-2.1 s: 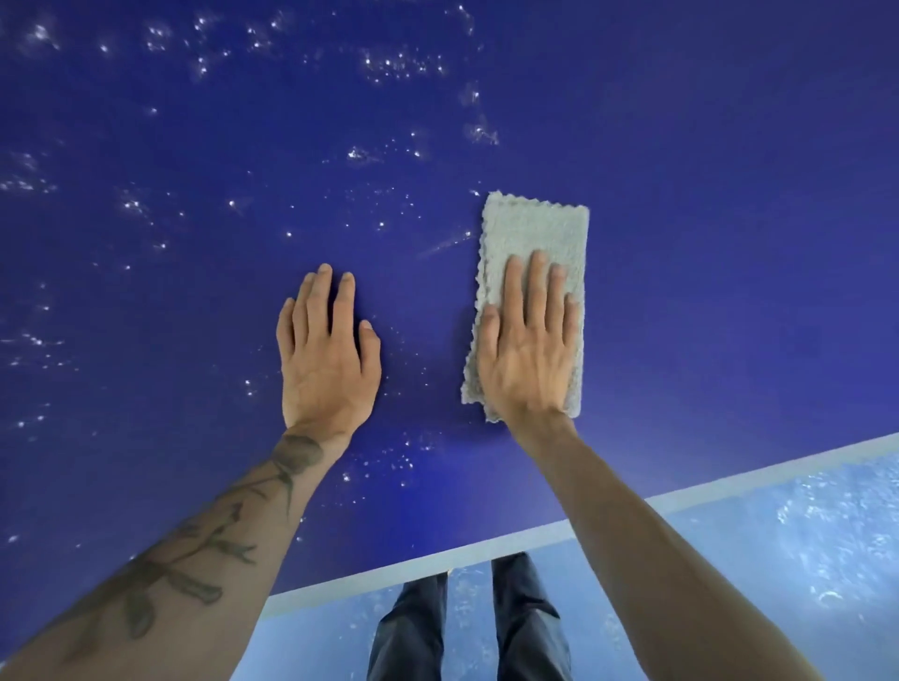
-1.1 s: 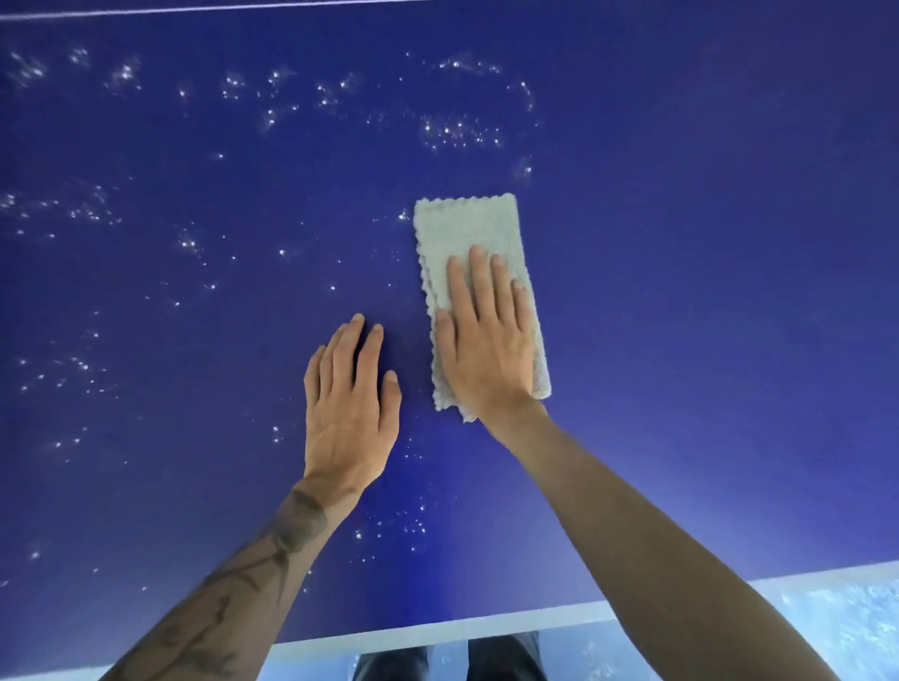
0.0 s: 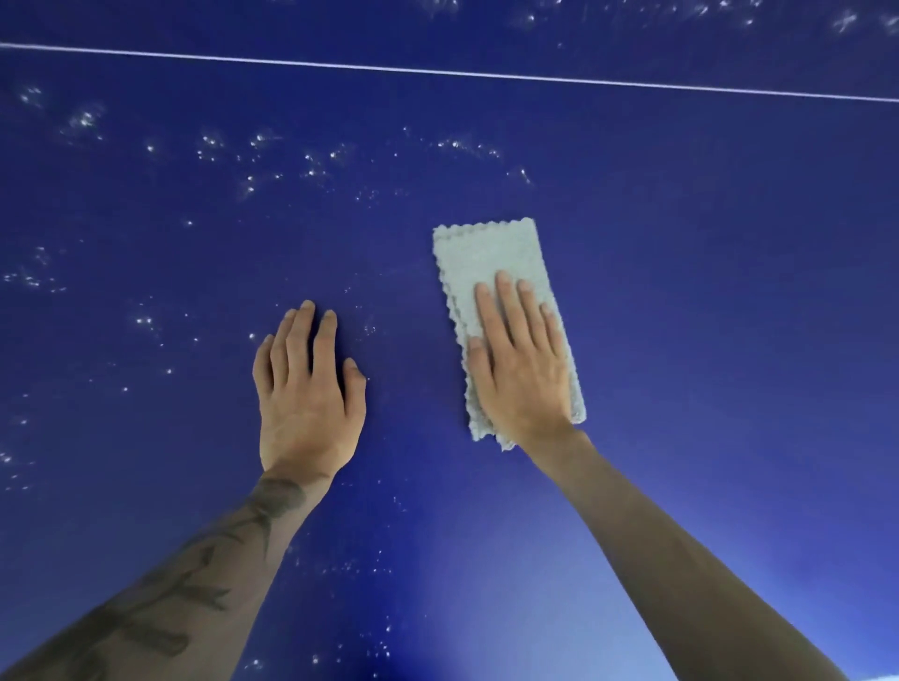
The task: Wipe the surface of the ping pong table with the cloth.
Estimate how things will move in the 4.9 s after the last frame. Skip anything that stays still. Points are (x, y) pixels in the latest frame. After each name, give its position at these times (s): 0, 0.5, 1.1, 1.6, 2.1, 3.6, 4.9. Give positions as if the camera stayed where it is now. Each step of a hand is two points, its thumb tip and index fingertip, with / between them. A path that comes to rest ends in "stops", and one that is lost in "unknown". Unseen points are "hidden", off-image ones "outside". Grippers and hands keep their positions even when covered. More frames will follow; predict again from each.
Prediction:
light gray folded cloth: (507, 331) (524, 282) (519, 182) (486, 177) (456, 182) (319, 238) (363, 292)
left hand: (339, 359)/(316, 315) (336, 358)/(314, 315) (338, 357)/(316, 314) (338, 359)/(315, 315) (298, 356)/(277, 308) (261, 359)/(242, 314) (221, 449)/(191, 409)
right hand: (482, 336)/(488, 284) (497, 284)/(507, 234) (490, 180)/(515, 134) (455, 175)/(476, 129) (423, 180)/(446, 134) (293, 252)/(290, 198) (325, 297)/(347, 240)

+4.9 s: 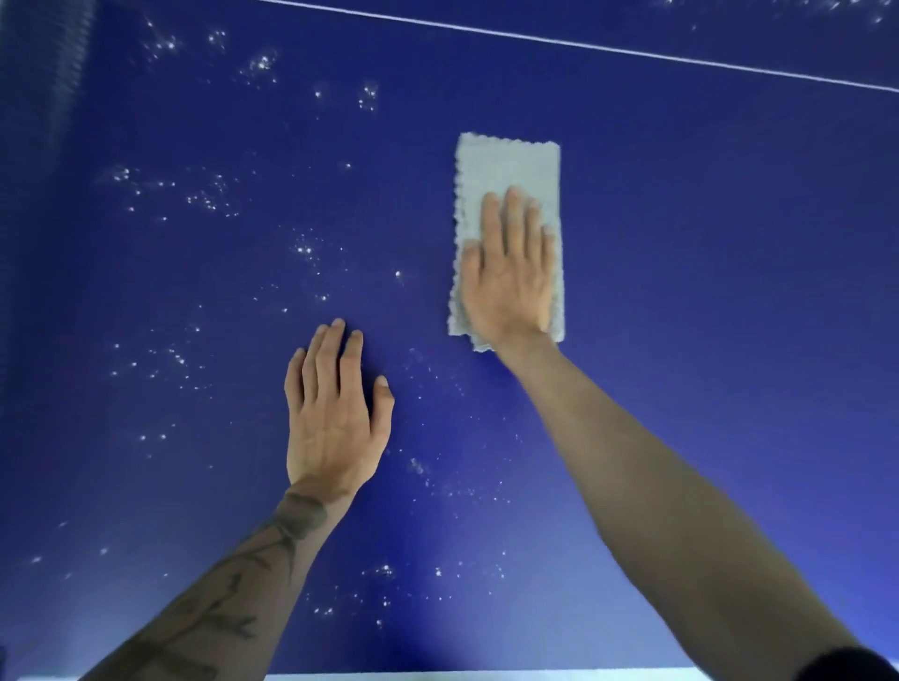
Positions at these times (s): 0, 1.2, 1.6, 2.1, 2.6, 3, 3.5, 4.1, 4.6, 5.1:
light gray folded cloth: (507, 240) (539, 365) (496, 430) (523, 469) (526, 476) (494, 519) (548, 566) (513, 548) (518, 572) (372, 551)
left hand: (370, 371)/(343, 333) (357, 374)/(343, 333) (359, 389)/(346, 345) (341, 480)/(326, 431) (337, 484)/(326, 433) (338, 485)/(325, 433) (336, 488)/(326, 437) (274, 524)/(270, 469) (203, 519)/(199, 456) (171, 490)/(164, 433)
right hand: (475, 240)/(497, 190) (512, 368)/(522, 316) (477, 441)/(474, 384) (497, 479)/(502, 422) (502, 485)/(506, 428) (468, 530)/(472, 472) (518, 567)/(534, 509) (486, 541)/(525, 494) (491, 568)/(533, 517) (336, 548)/(380, 496)

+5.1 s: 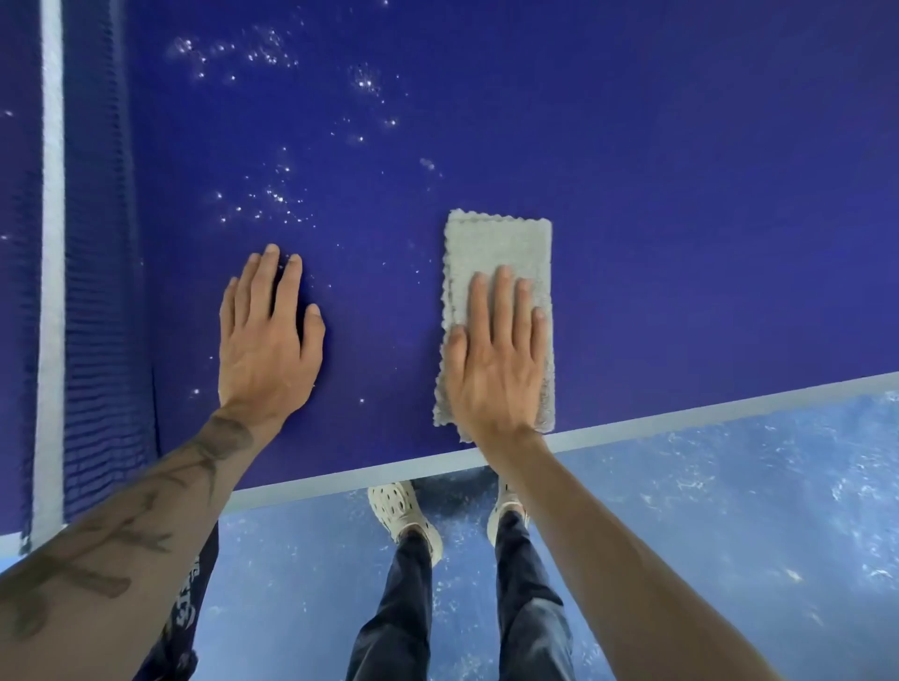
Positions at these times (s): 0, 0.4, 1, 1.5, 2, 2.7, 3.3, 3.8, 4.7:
light gray folded cloth: (496, 323) (493, 293) (390, 288) (398, 240) (394, 178) (440, 31) (373, 20) outside outside
left hand: (303, 304)/(283, 258) (294, 301)/(281, 257) (294, 302)/(281, 255) (293, 298)/(281, 256) (266, 155)/(240, 119) (268, 141)/(241, 108) (268, 140)/(239, 107) (268, 143)/(240, 108) (217, 137)/(187, 109)
right hand: (464, 324)/(492, 274) (464, 295)/(494, 246) (363, 295)/(376, 241) (372, 250)/(376, 198) (372, 189)/(369, 140) (413, 35)/outside (344, 27)/outside outside outside

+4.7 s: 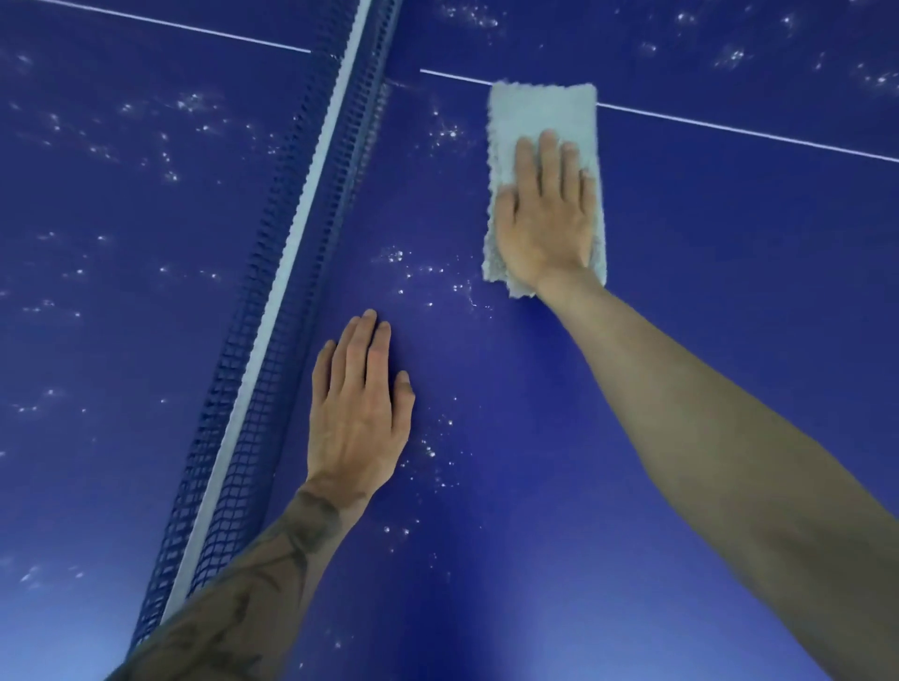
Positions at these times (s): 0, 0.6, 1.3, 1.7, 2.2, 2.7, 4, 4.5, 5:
light gray folded cloth: (545, 188) (506, 243) (526, 263) (535, 333) (475, 415) (451, 509) (425, 672) (366, 524) (476, 259)
left hand: (392, 372)/(373, 327) (390, 374)/(370, 327) (386, 374)/(372, 328) (336, 460)/(320, 412) (326, 502)/(318, 451) (318, 517)/(310, 467) (275, 575)/(279, 507) (283, 475)/(287, 418) (338, 376)/(326, 334)
right hand: (511, 186)/(531, 135) (480, 251)/(485, 197) (493, 265)/(517, 213) (501, 334)/(532, 280) (440, 418)/(468, 359) (419, 516)/(442, 449) (392, 674)/(428, 610) (333, 531)/(357, 468) (444, 258)/(454, 208)

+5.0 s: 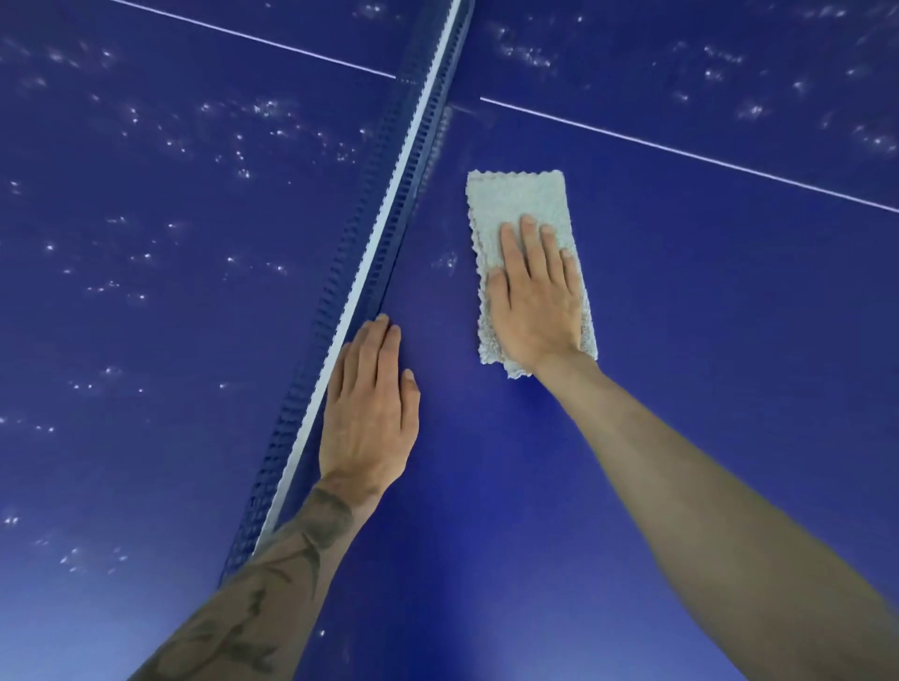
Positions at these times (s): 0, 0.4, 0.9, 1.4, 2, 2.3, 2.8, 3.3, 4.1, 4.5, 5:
light gray folded cloth: (530, 271) (515, 146) (482, 157) (467, 240) (475, 269) (438, 383) (458, 408) (455, 423) (419, 594) (340, 666) outside
left hand: (397, 371)/(385, 331) (399, 371)/(383, 332) (399, 372)/(385, 334) (397, 373)/(383, 335) (385, 391)/(368, 350) (360, 483)/(339, 438) (353, 490)/(338, 441) (329, 571)/(315, 507) (289, 611)/(301, 560) outside/(239, 612) outside
right hand: (502, 267)/(512, 223) (493, 136)/(511, 99) (449, 155)/(452, 115) (439, 248)/(428, 205) (449, 277)/(440, 231) (408, 395)/(392, 343) (434, 420)/(420, 367) (429, 435)/(419, 378) (396, 607)/(391, 539) outside/(294, 617) outside/(298, 655)

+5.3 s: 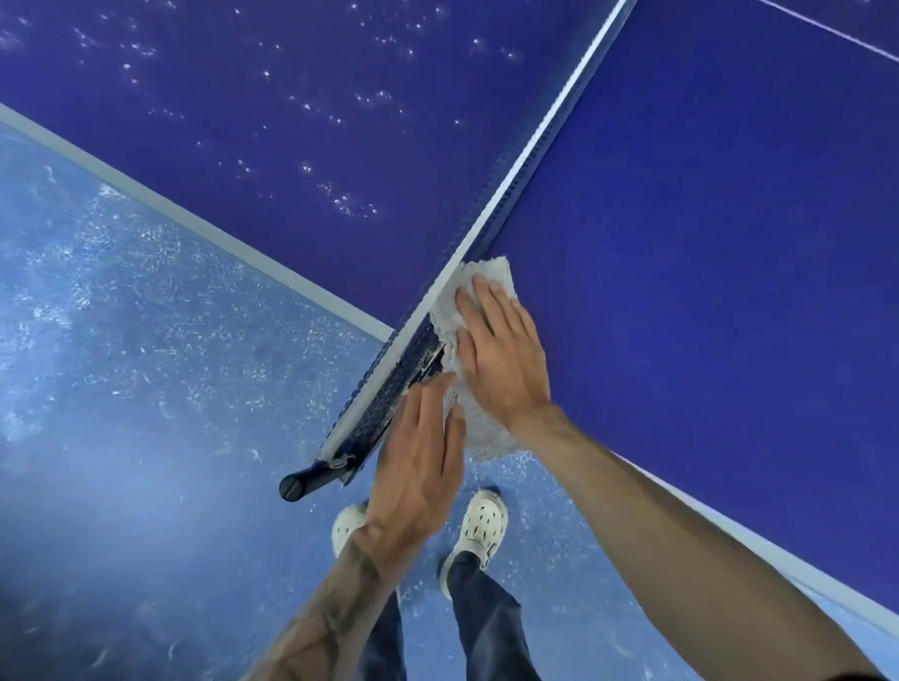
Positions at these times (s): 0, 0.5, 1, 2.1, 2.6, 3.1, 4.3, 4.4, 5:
light gray folded cloth: (480, 354) (437, 372) (235, 480) (271, 14) outside outside outside (540, 4) outside
left hand: (451, 405)/(453, 378) (387, 505)/(404, 486) (162, 516)/(177, 477) (188, 22)/outside outside outside outside stops
right hand: (469, 331)/(468, 292) (444, 415)/(438, 383) (259, 466)/(267, 456) outside outside outside outside outside outside

